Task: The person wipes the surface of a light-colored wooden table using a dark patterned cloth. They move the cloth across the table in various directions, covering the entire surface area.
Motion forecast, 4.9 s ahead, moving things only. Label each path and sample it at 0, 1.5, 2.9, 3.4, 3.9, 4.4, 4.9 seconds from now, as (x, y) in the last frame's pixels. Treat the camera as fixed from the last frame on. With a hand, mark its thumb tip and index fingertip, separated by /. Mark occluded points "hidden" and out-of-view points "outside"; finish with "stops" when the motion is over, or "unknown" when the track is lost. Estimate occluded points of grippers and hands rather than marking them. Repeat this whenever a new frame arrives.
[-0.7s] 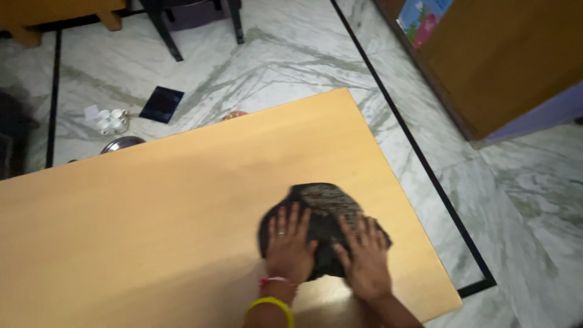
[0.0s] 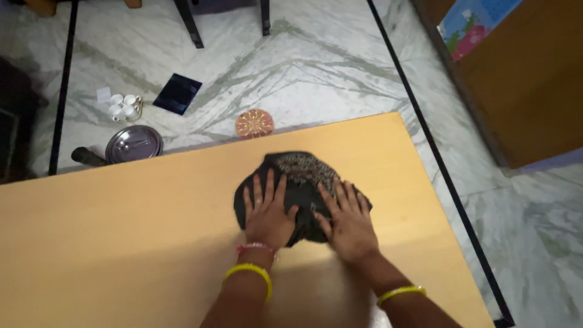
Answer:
dark patterned cloth: (302, 197) (401, 239) (313, 178) (171, 187) (217, 219) (300, 241) (224, 254)
left hand: (297, 208)/(282, 176) (393, 256)/(392, 217) (292, 198)/(290, 162) (164, 190)/(147, 154) (216, 233)/(189, 196) (285, 266)/(282, 223) (225, 268)/(199, 228)
right hand: (316, 216)/(323, 184) (413, 259)/(439, 236) (336, 181)/(351, 153) (196, 198)/(198, 161) (239, 239)/(248, 206) (320, 244)/(337, 217) (249, 273)/(253, 238)

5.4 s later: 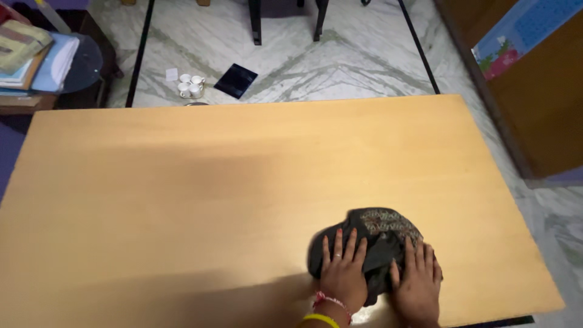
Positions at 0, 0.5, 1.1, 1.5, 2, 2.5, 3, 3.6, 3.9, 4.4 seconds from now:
dark patterned cloth: (375, 255) (296, 270) (220, 257) (119, 268) (235, 223) (190, 188) (87, 186) (54, 201) (53, 236) (33, 313)
left hand: (362, 271)/(363, 238) (283, 291)/(274, 249) (207, 272)/(196, 236) (115, 281)/(93, 245) (219, 242)/(216, 210) (174, 198)/(161, 170) (76, 188)/(55, 163) (45, 213)/(7, 194) (45, 250)/(5, 233) outside
right hand: (393, 263)/(410, 238) (319, 281)/(325, 247) (243, 267)/(251, 235) (146, 279)/(150, 245) (260, 227)/(271, 200) (209, 199)/(220, 167) (104, 193)/(115, 166) (73, 210)/(81, 185) (75, 243)/(80, 216) (59, 320)/(55, 286)

